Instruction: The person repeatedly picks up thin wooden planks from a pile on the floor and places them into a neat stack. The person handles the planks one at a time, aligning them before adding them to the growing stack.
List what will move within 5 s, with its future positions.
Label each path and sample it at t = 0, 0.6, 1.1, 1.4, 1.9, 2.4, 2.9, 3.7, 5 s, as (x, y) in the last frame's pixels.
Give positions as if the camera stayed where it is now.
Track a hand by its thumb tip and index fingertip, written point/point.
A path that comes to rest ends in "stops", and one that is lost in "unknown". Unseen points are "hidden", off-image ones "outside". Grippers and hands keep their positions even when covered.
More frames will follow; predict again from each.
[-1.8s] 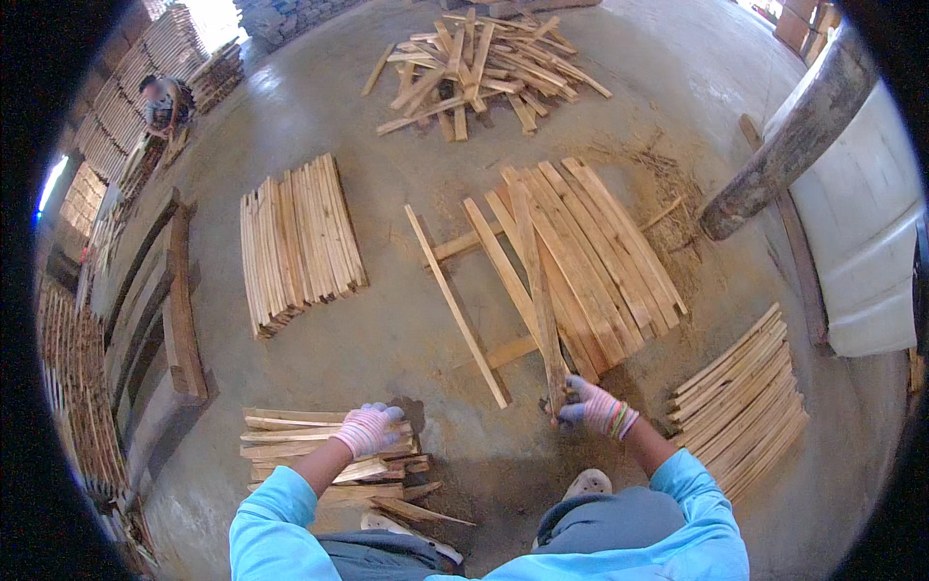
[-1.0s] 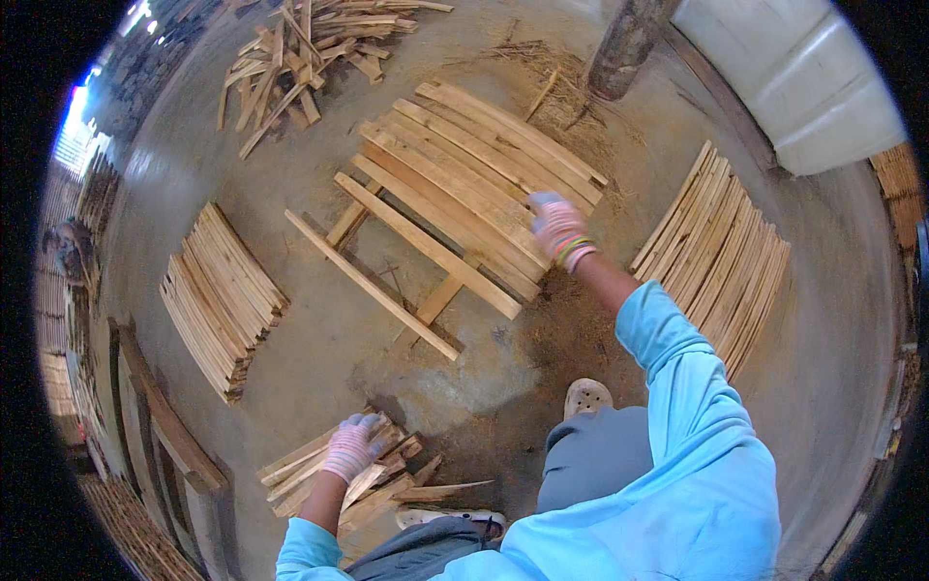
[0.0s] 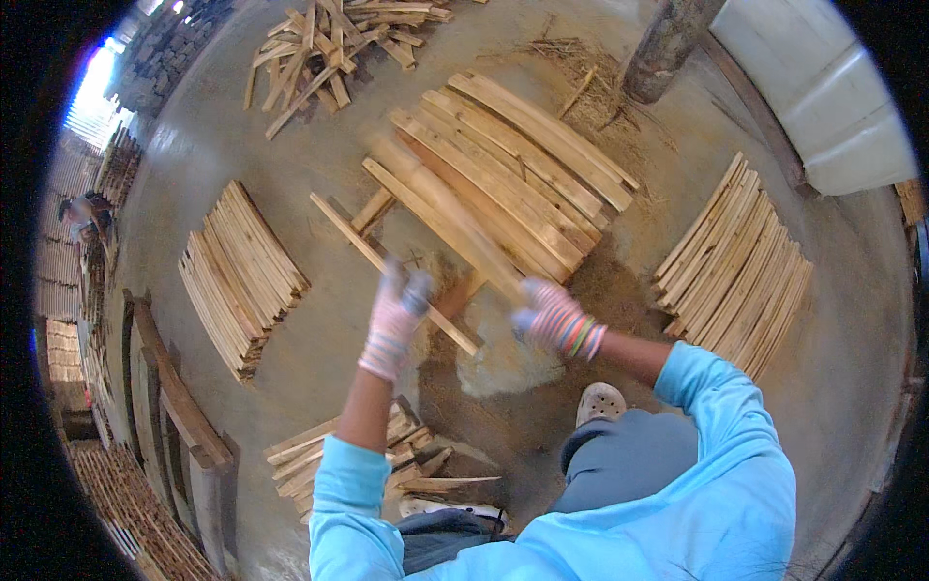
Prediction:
short brown wooden plank: (450, 218) (326, 409) (336, 441) stops
pale wooden plank: (428, 215) (428, 215) (424, 226) (424, 225) (608, 184) (698, 215) stops
thin tan wooden plank: (380, 261) (380, 261) (380, 261) (380, 261) (383, 282) (394, 276) (395, 275) (417, 265) (416, 272)
wooden plank with dark bark end: hidden hidden hidden hidden hidden hidden hidden (455, 226) (400, 263)
left hand: (417, 281)/(403, 265) (314, 438)/(302, 423) (348, 416)/(338, 387) (438, 323)/(397, 318) (411, 335)/(417, 333) (416, 315)/(424, 322) (406, 308)/(433, 305) (467, 311)/(427, 302) (447, 295)/(447, 285)
right hand: (512, 321)/(512, 297) (529, 293)/(527, 249) (520, 309)/(496, 257) (518, 316)/(484, 275) (598, 279)/(601, 254) (662, 237)/(676, 238) (546, 289)/(532, 255) (531, 309)/(515, 293) (528, 396)/(515, 384)

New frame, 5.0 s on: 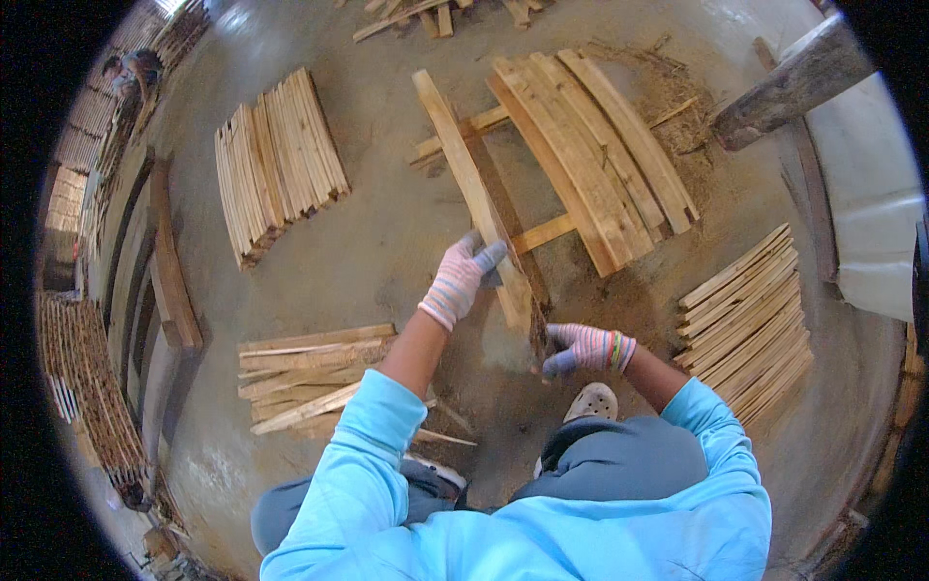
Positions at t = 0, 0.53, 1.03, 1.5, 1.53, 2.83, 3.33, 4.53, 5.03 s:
thin tan wooden plank: (493, 203) (493, 203) (493, 203) (493, 203) (493, 203) (479, 206) (485, 216) (480, 192) (474, 199)
wooden plank with dark bark end: (472, 196) (519, 216) (609, 186) (707, 192) (710, 195) (641, 128) stops
light wooden plank: hidden hidden hidden hidden hidden (593, 156) (558, 141) (486, 188) (480, 196)
left hand: (504, 245)/(503, 236) (481, 212)/(512, 222) (495, 244)/(505, 250) (518, 271)/(527, 268) (521, 271)/(529, 268) (552, 319)/(554, 306) (527, 350)/(527, 335) (528, 291)/(489, 260) (523, 286)/(486, 257)
right hand: (543, 372)/(531, 356) (549, 374)/(532, 357) (560, 355)/(552, 327) (628, 297)/(630, 281) (631, 295)/(632, 281) (693, 224)/(703, 195) (616, 241)/(628, 220) (628, 237)/(638, 213) (615, 243)/(604, 231)

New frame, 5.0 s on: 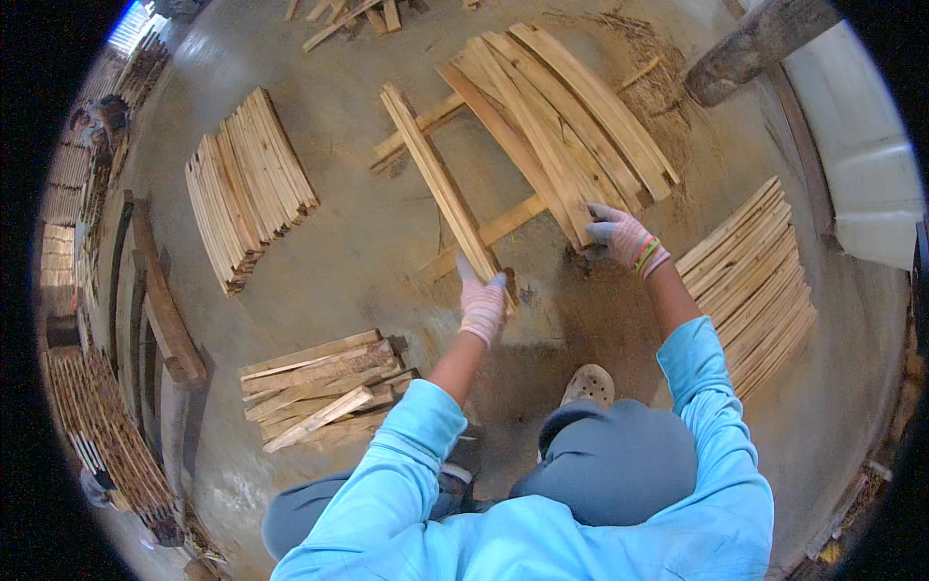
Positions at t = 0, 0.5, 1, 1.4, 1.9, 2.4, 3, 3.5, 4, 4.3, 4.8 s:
light wooden plank: (534, 138) (456, 190) stops
short pale wooden plank: hidden (569, 119) (561, 121) (440, 164) (301, 334) (316, 366) stops
reddish wooden plank: (511, 148) (511, 148) (511, 148) (511, 148) (513, 146) (511, 171) (494, 169) (737, 198) (722, 216) stops
knotty wooden plank: hidden hidden hidden hidden hidden (535, 147) (535, 147) (535, 147) (533, 139) (514, 137) (509, 153)
left hand: (500, 276)/(459, 250) (505, 273)/(460, 243) (491, 273)/(453, 249) (448, 205)/(417, 200) (288, 355)/(278, 330) (292, 381)/(289, 357) (484, 254)/(459, 212) (476, 239)/(459, 197) (480, 241)/(467, 202) stops
right hand: (589, 220)/(578, 207) (546, 260)/(535, 235) (603, 195)/(592, 186) (516, 316)/(506, 283) (566, 254)/(573, 221) (560, 261)/(555, 241) (529, 245)/(516, 206) (681, 236)/(694, 224) (600, 218)/(616, 189) (572, 243)/(572, 211) (542, 216)/(532, 177)

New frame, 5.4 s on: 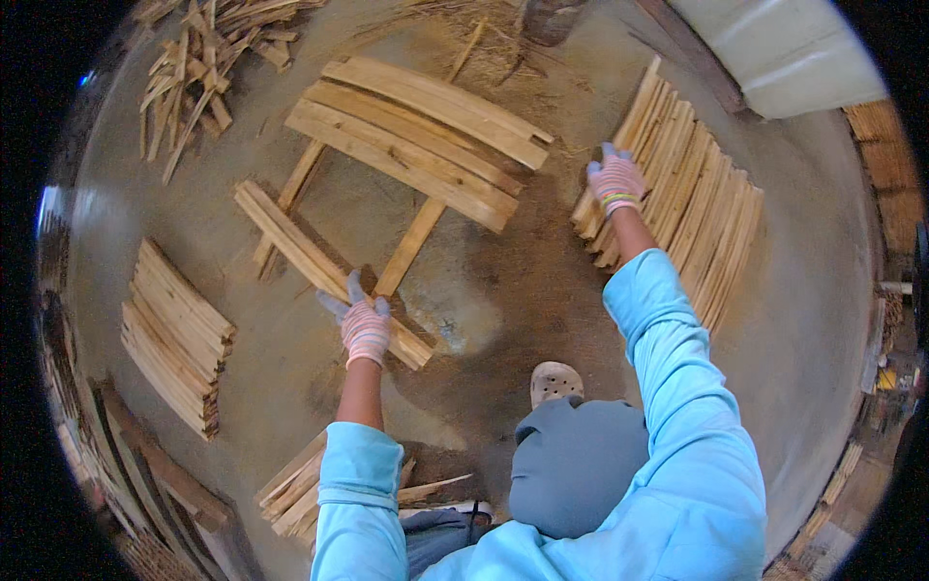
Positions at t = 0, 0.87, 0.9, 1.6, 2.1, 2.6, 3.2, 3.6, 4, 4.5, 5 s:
light wooden plank: (399, 167) (390, 187) (390, 189) (341, 259) stops
bark-edged wooden plank: (411, 145) (411, 145) (411, 145) (398, 167) (388, 182) (382, 171) (388, 175) (388, 181) (384, 183) (304, 381) (305, 475)
tan wooden plank: hidden hidden hidden (415, 138) (415, 138) (415, 138) (415, 138) (415, 138) (415, 138) (415, 138) (380, 123)
left hand: (377, 302)/(350, 270) (386, 299)/(355, 273) (387, 298)/(355, 272) (391, 294)/(341, 268) (392, 292)/(340, 267) (394, 295)/(338, 269) (391, 294)/(337, 267) (390, 296)/(338, 267) (395, 293)/(339, 269) (340, 383)/(339, 350) (332, 491)/(307, 461)
right hand: (594, 166)/(608, 149) (468, 245)/(456, 225) (464, 247)/(454, 227) (478, 224)/(463, 196) (472, 244)/(455, 229) (479, 242)/(476, 216) (485, 250)/(469, 221) (484, 258)/(476, 223) (477, 263)/(468, 237) (438, 334)/(419, 305) (482, 179)/(455, 150)

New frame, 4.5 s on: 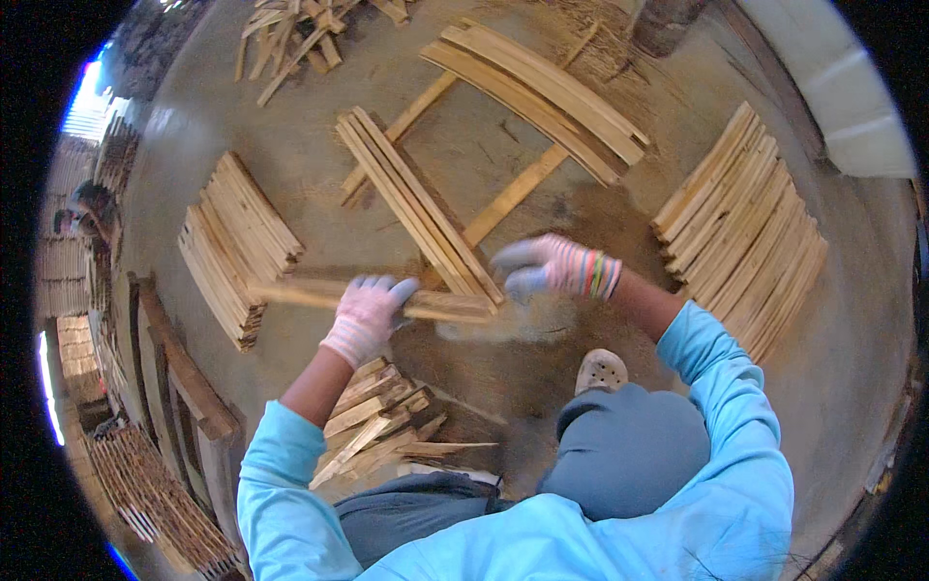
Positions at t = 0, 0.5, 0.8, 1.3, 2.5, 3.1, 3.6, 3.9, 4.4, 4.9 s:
bark-edged wooden plank: (370, 299) (332, 403) (334, 397) (334, 397) hidden hidden hidden hidden hidden hidden
tan wooden plank: (523, 110) (494, 89) (495, 130) (489, 119) (697, 158) (693, 147) (693, 147) (693, 147) (693, 147) hidden
thin golden wooden slat: hidden hidden hidden (535, 100) (535, 100) (520, 87) (455, 128) outside hidden hidden
long pale wooden plank: hidden hidden hidden hidden (544, 87) (544, 87) (544, 87) (544, 87) (523, 99) (540, 99)
left hand: (399, 318)/(408, 285) (352, 427)/(337, 392) (403, 332)/(380, 294) (450, 230)/(419, 200) (438, 227)/(427, 208) (444, 227)/(433, 204) stops
right hand: (512, 288)/(499, 260) (578, 163)/(558, 131) (556, 197)/(552, 167) (511, 151)/(506, 111) (694, 169)/(708, 156) (606, 163)/(600, 124) (541, 262)/(534, 236) (433, 112)/(422, 72) (581, 176)/(583, 150) (593, 158)/(579, 153)

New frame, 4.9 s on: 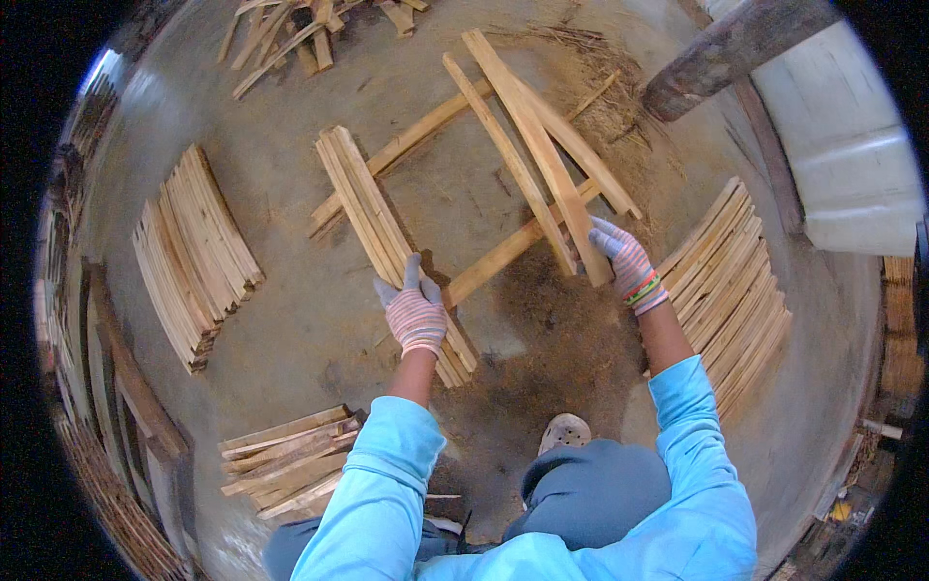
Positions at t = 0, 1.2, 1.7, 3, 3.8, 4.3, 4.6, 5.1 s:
long pale wooden plank: (543, 153) (415, 245) stops
tapered wooden plank: (512, 160) (491, 176) (489, 185) (286, 455) (291, 481) stops
brown wooden plank: (578, 145) (578, 145) (578, 145) (565, 109) (459, 243) (465, 251) (485, 264) (482, 240)
pale flat wooden plank: hidden (566, 126) (566, 126) (569, 101) (476, 201) (473, 223) (474, 215) (476, 211)
left hand: (427, 282)/(417, 257) (442, 281)/(401, 251) (442, 281)/(402, 250) (280, 486)/(264, 460) (530, 332)/(504, 283) (490, 299)/(500, 292) (500, 313)/(498, 289) (522, 333)/(492, 281)
right hand: (594, 234)/(577, 223) (520, 214)/(534, 182) (532, 294)/(530, 275) (623, 180)/(629, 165) (508, 288)/(497, 279) (507, 299)/(495, 275) (531, 267)/(520, 259) (494, 288)/(498, 267)

